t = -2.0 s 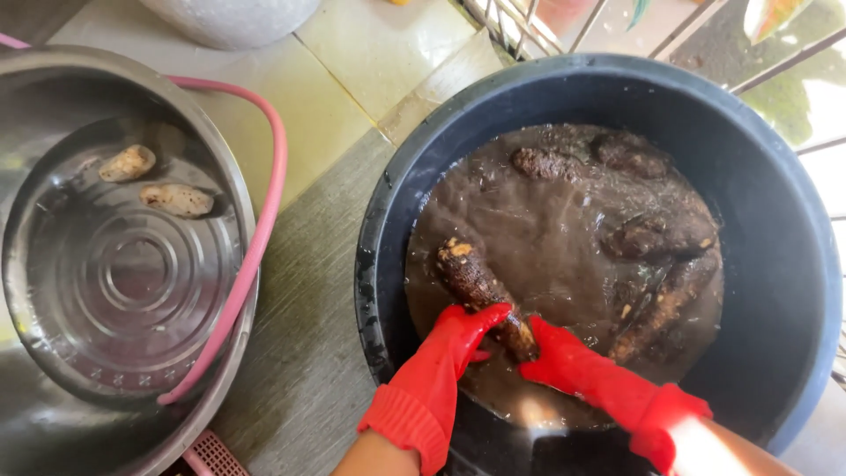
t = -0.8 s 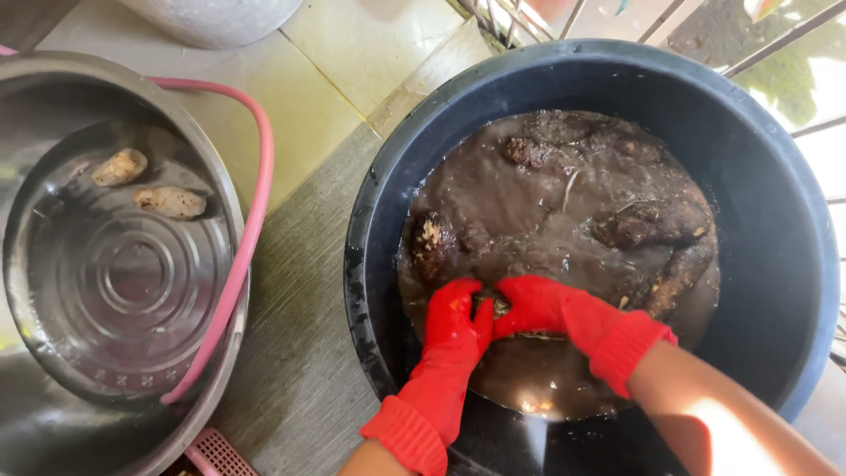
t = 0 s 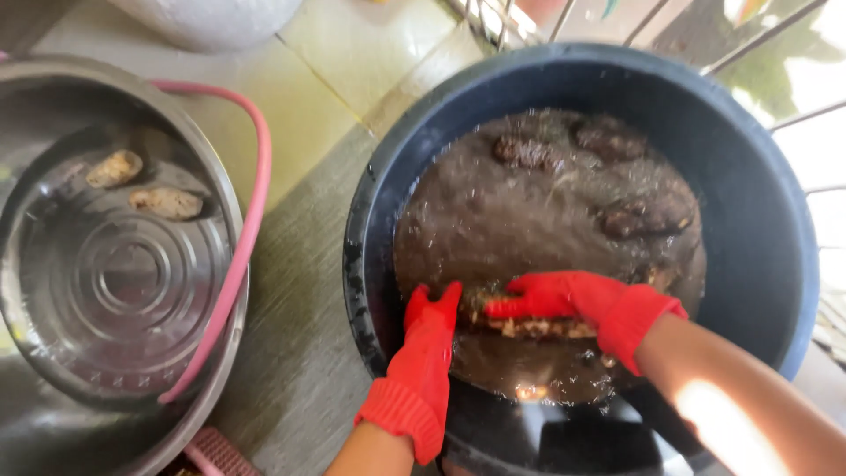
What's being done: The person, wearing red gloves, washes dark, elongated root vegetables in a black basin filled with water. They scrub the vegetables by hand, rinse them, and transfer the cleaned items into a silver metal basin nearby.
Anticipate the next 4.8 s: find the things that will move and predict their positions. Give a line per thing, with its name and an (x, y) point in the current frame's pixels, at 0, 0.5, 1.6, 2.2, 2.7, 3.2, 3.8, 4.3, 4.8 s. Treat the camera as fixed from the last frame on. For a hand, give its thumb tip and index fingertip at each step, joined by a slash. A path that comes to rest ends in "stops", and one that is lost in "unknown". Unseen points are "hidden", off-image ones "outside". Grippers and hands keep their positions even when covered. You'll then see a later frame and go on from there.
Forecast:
large dark tapered root: (522, 317) (480, 304) (469, 284) (466, 280) (467, 276) (477, 274) (507, 317) (484, 309) (483, 322)
left hand: (457, 285)/(425, 291) (463, 274)/(436, 294) (478, 267)/(445, 268) (466, 247)/(425, 242) (448, 255)/(405, 243) (468, 280)/(430, 235) (480, 266)/(452, 286) (463, 280)/(463, 281) (460, 276)/(461, 280)
right hand: (490, 313)/(519, 299) (479, 312)/(495, 280) (498, 342)/(501, 310) (515, 353)/(518, 334) (527, 314)/(535, 315) (521, 316)/(531, 323) (505, 297)/(532, 280) (486, 328)/(491, 283) (475, 365)/(487, 292)

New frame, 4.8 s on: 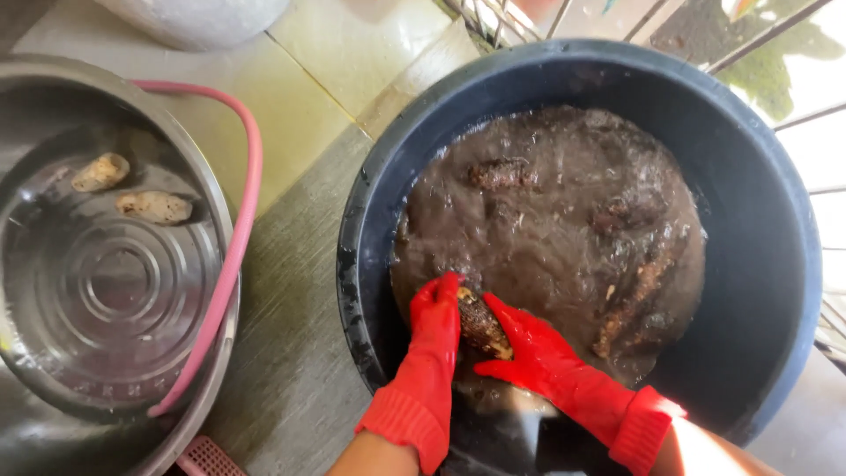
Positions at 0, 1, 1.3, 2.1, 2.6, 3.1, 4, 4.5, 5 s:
large dark tapered root: (484, 325) (465, 298) (469, 292) (465, 283) (469, 288) (478, 278) (484, 289) (472, 283) (478, 287)
left hand: (461, 278)/(462, 283) (453, 257)/(428, 251) (479, 265)/(428, 262) (460, 262)/(413, 259) (464, 263)/(421, 247) (479, 264)/(436, 236) (456, 262)/(420, 238) (441, 256)/(413, 243) (501, 268)/(468, 258)
right hand: (476, 369)/(489, 295) (504, 357)/(516, 324) (492, 340)/(497, 292) (527, 333)/(522, 300) (528, 349)/(529, 325) (530, 356)/(536, 355) (532, 364)/(541, 361) (536, 328)/(538, 287) (470, 324)/(495, 270)

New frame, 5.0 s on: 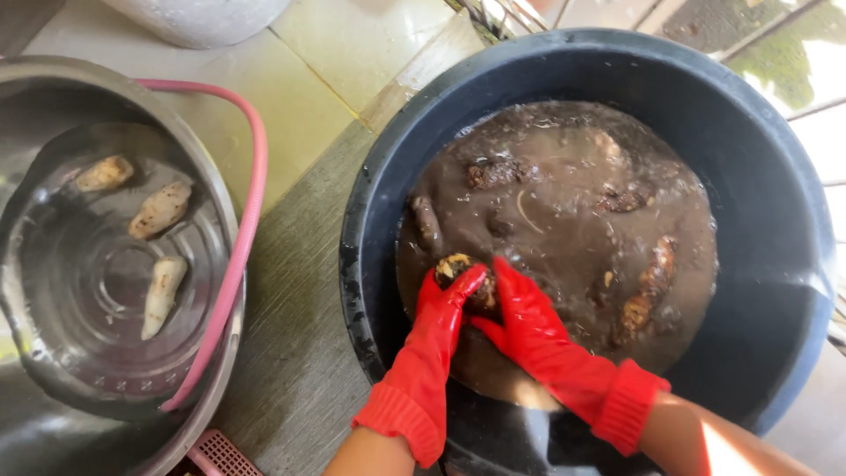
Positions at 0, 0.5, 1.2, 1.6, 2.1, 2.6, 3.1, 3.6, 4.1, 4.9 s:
large dark tapered root: (478, 288) (470, 310) (511, 311) (478, 317) (511, 330) (492, 330) (480, 312) (478, 306) (512, 246) (468, 284)
left hand: (499, 270)/(467, 260) (455, 274)/(424, 302) (500, 278)/(473, 270) (467, 273)/(429, 279) (472, 274)/(469, 274) (448, 276)/(454, 280) (466, 287)/(441, 246) (457, 261)/(417, 241) (555, 328)/(513, 252) (543, 329)/(500, 277)
right hand: (472, 325)/(495, 271) (496, 319)/(500, 314) (495, 343)/(494, 282) (478, 312)/(498, 287) (496, 312)/(500, 297) (498, 375)/(512, 339) (510, 361)/(530, 315) (532, 366)/(529, 324) (519, 372)/(520, 345) (523, 419)/(512, 368)

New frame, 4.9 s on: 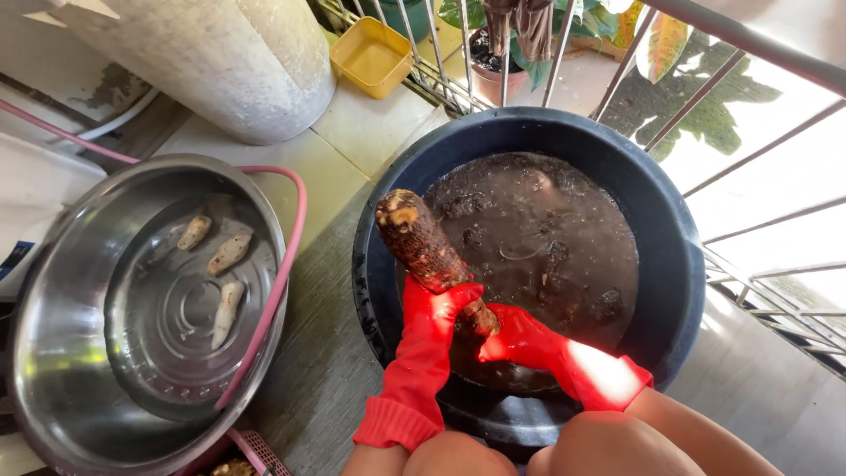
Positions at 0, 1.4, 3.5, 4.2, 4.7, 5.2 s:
large dark tapered root: (434, 262) (416, 282) hidden hidden hidden hidden
left hand: (484, 287)/(457, 259) (441, 292)/(424, 269) (305, 426)/(290, 414) (472, 332)/(473, 308) (479, 310)/(466, 308) (475, 302)/(462, 298)
right hand: (476, 354)/(472, 326) (587, 342)/(585, 325) outside (533, 278)/(548, 257) (490, 318)/(491, 310) (487, 348)/(497, 317)

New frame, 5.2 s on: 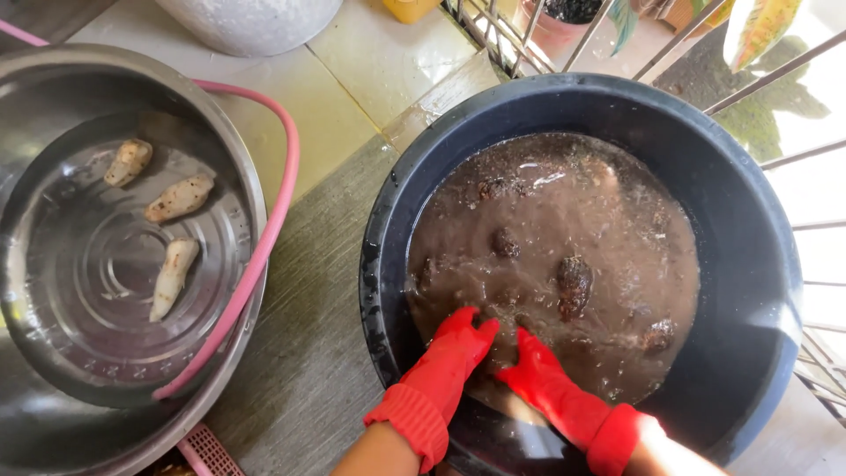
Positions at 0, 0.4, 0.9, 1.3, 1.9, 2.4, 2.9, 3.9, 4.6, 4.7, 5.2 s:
small dark tapered root: (501, 357) (491, 348) (508, 356) (519, 371) (501, 366) (515, 346) (501, 349) (500, 346) (507, 322) (506, 316) (505, 342)
left hand: (495, 321)/(473, 306) (474, 297)/(474, 300) (490, 384)/(501, 325) (514, 345)/(529, 324) (494, 337)/(473, 323) (497, 287)/(512, 304) (501, 321)/(471, 309) (491, 306)/(483, 312) (521, 318)/(498, 296) (516, 310)/(493, 289) (508, 314)/(464, 316)
right hand: (496, 371)/(509, 332) (487, 376)/(482, 358) (507, 377)/(515, 361) (526, 376)/(522, 369) (522, 355)/(518, 358) (538, 375)/(491, 381) (503, 373)/(512, 345) (501, 377)/(511, 349) (505, 359)/(507, 304) (490, 362)/(495, 328) (506, 360)/(516, 322)

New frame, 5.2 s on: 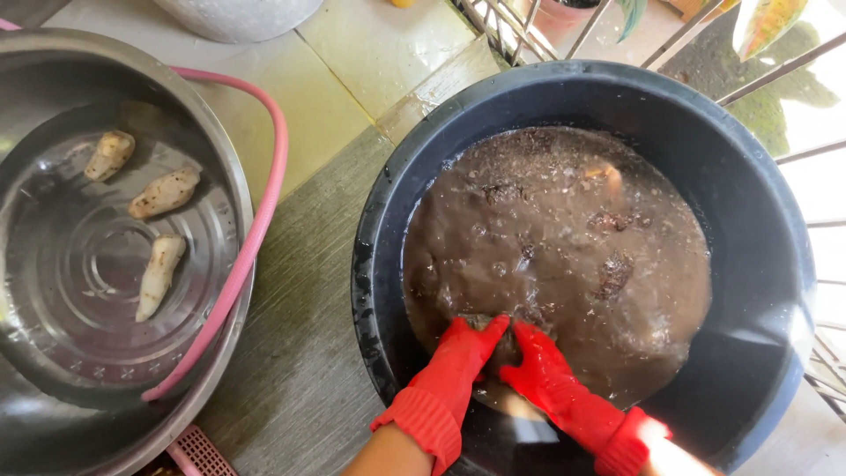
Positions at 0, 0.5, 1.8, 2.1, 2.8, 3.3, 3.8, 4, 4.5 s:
small dark tapered root: (502, 344) (503, 312) (505, 347) (507, 332) (520, 348) (486, 330) (503, 339) (505, 341) (511, 353)
left hand: (505, 316)/(460, 317) (512, 301)/(484, 286) (501, 315)/(462, 303) (497, 293)/(495, 285) (494, 310)/(479, 292) (489, 297)/(469, 298) (502, 311)/(464, 307) (501, 307)/(468, 301) (501, 327)/(473, 326)
right hand: (503, 362)/(514, 322) (491, 358)/(497, 336) (511, 346)/(514, 350) (509, 367)/(500, 371) (511, 356)/(513, 361) (496, 361)/(491, 301) (516, 372)/(516, 324) (515, 374)/(505, 337) (544, 375)/(544, 366)

